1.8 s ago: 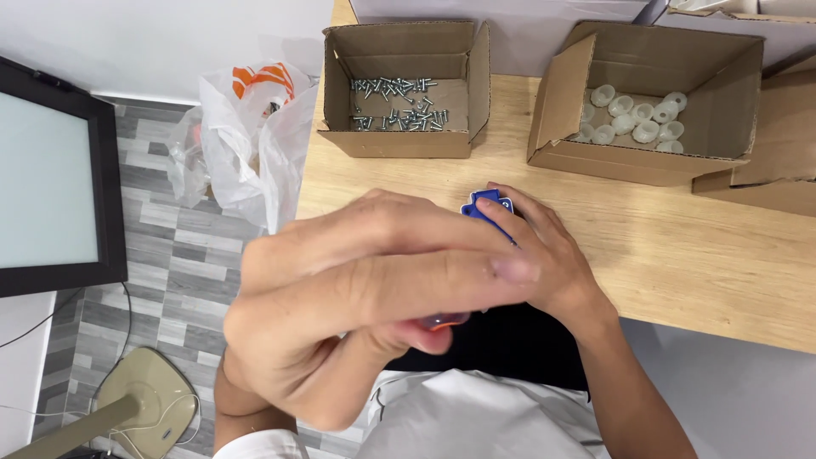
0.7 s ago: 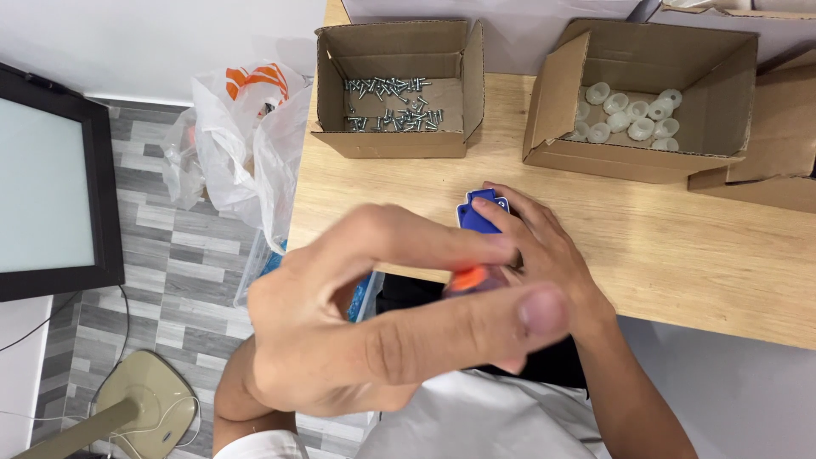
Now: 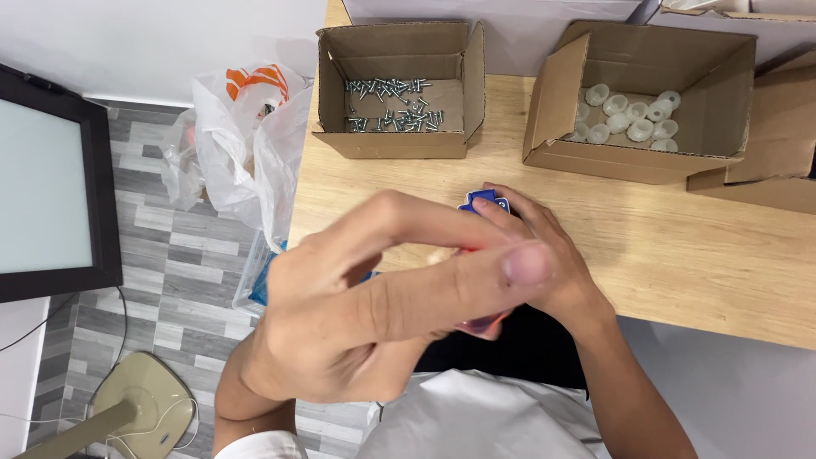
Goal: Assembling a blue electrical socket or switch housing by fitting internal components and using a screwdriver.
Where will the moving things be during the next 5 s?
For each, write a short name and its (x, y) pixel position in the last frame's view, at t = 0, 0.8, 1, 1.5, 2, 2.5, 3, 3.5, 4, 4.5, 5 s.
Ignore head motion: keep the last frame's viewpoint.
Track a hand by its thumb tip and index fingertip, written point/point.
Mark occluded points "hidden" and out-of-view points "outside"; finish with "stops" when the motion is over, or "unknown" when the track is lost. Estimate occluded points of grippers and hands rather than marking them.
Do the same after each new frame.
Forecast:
orange-handled screwdriver: (479, 319) (487, 292) (496, 291) (491, 246) (482, 293) (468, 248) (485, 300) (499, 302) (472, 294) (475, 276) (443, 229)
blue and white socket housing: (483, 205) (489, 193) (473, 214) (486, 196) (496, 201) (488, 220) (483, 214) (476, 223) (485, 200) stops
left hand: (476, 263)/(513, 257) (427, 237)/(513, 237) (486, 325)/(517, 228) (458, 257)/(542, 256) (446, 240)/(514, 239) (527, 319)/(516, 258) (527, 311)/(514, 231) (490, 302)/(517, 237) (424, 261)/(497, 235) (450, 240)/(504, 219) (511, 267)/(500, 222)
right hand: (479, 267)/(486, 199) (483, 285)/(491, 189) (479, 269)/(467, 205) (480, 243)/(480, 223) (486, 261)/(474, 213) (482, 266)/(479, 203) (478, 275)/(477, 205) (487, 277)/(472, 200) (485, 265)/(495, 196) (483, 256)/(485, 216) (467, 262)/(474, 227)

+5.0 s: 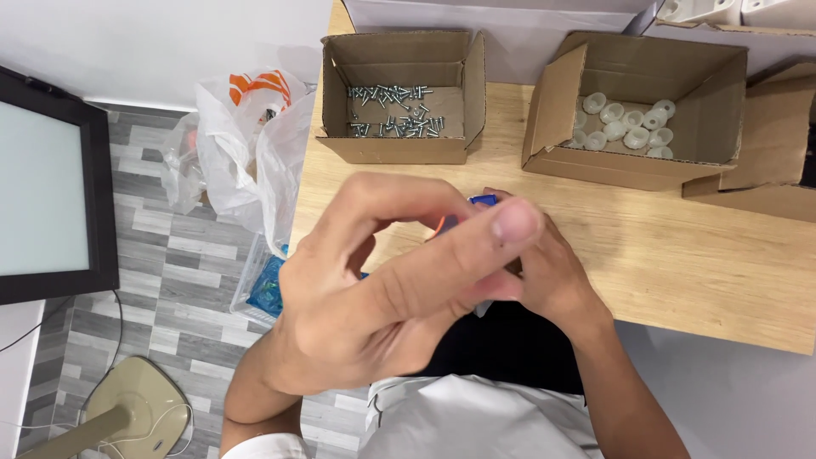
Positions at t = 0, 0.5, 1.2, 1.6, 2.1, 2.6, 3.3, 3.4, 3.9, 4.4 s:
orange-handled screwdriver: (446, 227) (511, 293) (504, 275) (486, 263) (483, 262) (465, 284) (450, 270) (463, 233) (431, 262) (341, 19)
blue and white socket housing: (483, 203) (481, 224) (482, 206) (490, 224) (499, 247) (488, 209) (485, 223) stops
left hand: (512, 264)/(502, 219) (527, 294)/(524, 229) (521, 296)/(517, 218) (442, 225)/(509, 204) (493, 257)/(494, 198) (444, 240)/(510, 262) (468, 253)/(496, 223) (485, 272)/(503, 228) (415, 262)/(427, 274) (362, 24)/outside
right hand: (467, 265)/(473, 230) (476, 272)/(472, 204) (488, 266)/(480, 214) (489, 258)/(491, 232) (479, 264)/(487, 209) (486, 274)/(491, 200) (491, 251)/(479, 207) (492, 251)/(478, 207) (491, 243)/(473, 199) (506, 241)/(473, 205)

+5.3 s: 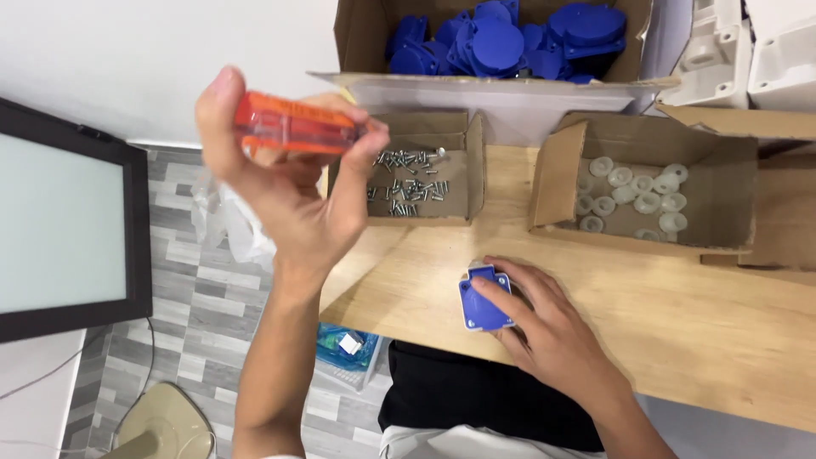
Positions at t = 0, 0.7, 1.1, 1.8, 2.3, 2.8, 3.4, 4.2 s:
orange-handled screwdriver: (342, 135) (300, 275) (373, 340) (361, 341) (372, 341) (369, 346) (376, 342) (255, 363)
small silver screw: (441, 152) (492, 293) (536, 371) (542, 361) (533, 362) (524, 361) (526, 370) (438, 328)
left hand: (374, 129)/(228, 91) (271, 270)/(130, 256) (342, 339)/(244, 308) (323, 342)/(246, 319) (337, 337)/(259, 314) (333, 343)/(251, 321) (343, 343)/(261, 311) (182, 389)/(114, 372)
right hand: (491, 323)/(478, 285) (506, 337)/(527, 299) (528, 364)/(546, 342) (539, 371)/(544, 361) (534, 370)/(541, 363) (527, 369)/(533, 363) (527, 375)/(533, 381) (463, 360)/(514, 294)

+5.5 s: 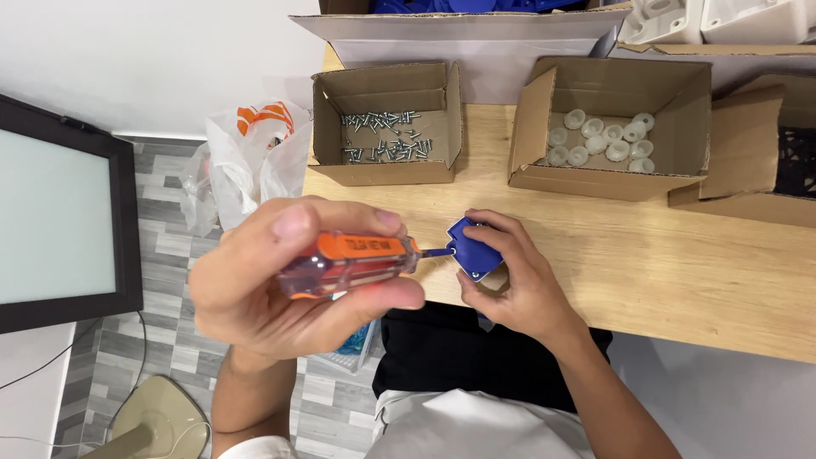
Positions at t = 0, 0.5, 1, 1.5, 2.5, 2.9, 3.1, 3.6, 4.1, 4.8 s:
orange-handled screwdriver: (380, 259) (405, 235) (407, 228) (407, 216) (416, 223) (411, 208) (413, 223) (422, 210) (424, 196) (423, 212)
left hand: (415, 290)/(299, 217) (444, 278)/(379, 182) (398, 230)/(421, 180) (453, 239)/(415, 173) (386, 216)/(431, 164) (449, 227)/(413, 149) (400, 211)/(420, 158) (448, 231)/(415, 152) (468, 234)/(412, 135) (481, 238)/(412, 146)

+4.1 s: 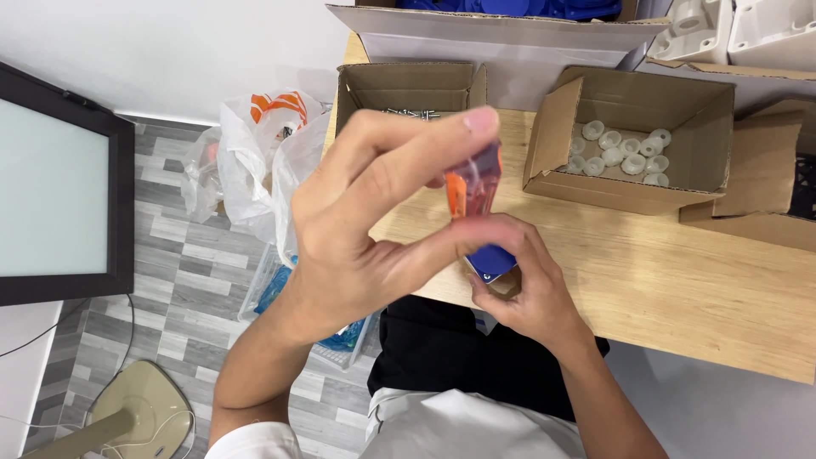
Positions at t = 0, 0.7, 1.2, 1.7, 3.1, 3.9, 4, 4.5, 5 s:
orange-handled screwdriver: (473, 189) (469, 204) (459, 209) (459, 206) (462, 210) (462, 220) (470, 225) (471, 226) (476, 217)
left hand: (510, 230)/(472, 127) (520, 235)/(472, 137) (464, 232)/(462, 155) (457, 216)/(455, 143) (460, 223)/(463, 154) (454, 238)/(468, 171) (482, 248)/(473, 170) (479, 245)/(474, 177) (448, 217)/(482, 168)

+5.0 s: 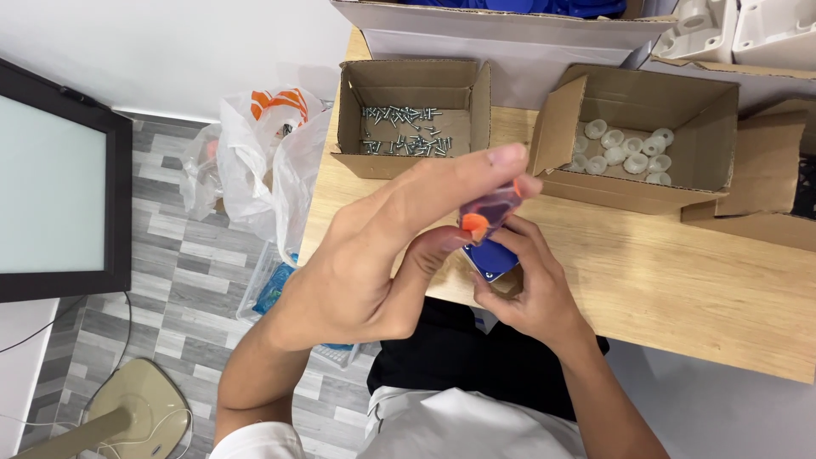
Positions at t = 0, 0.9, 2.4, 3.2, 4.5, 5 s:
orange-handled screwdriver: (486, 214) (488, 218) (503, 237) (596, 302) (423, 220) (406, 229)
blue and white socket housing: (491, 256) (494, 259) (499, 269) hidden (509, 264) (470, 301)
left hand: (456, 214)/(495, 164) (506, 242)/(507, 158) (491, 244)/(544, 201) (505, 279)/(612, 265) (459, 235)/(465, 209) (478, 339)/(458, 238)
right hand: (475, 278)/(487, 229) (478, 279)/(488, 231) (489, 286)/(497, 252) (497, 293)/(505, 283) (499, 285)/(516, 237) (454, 319)/(495, 284)

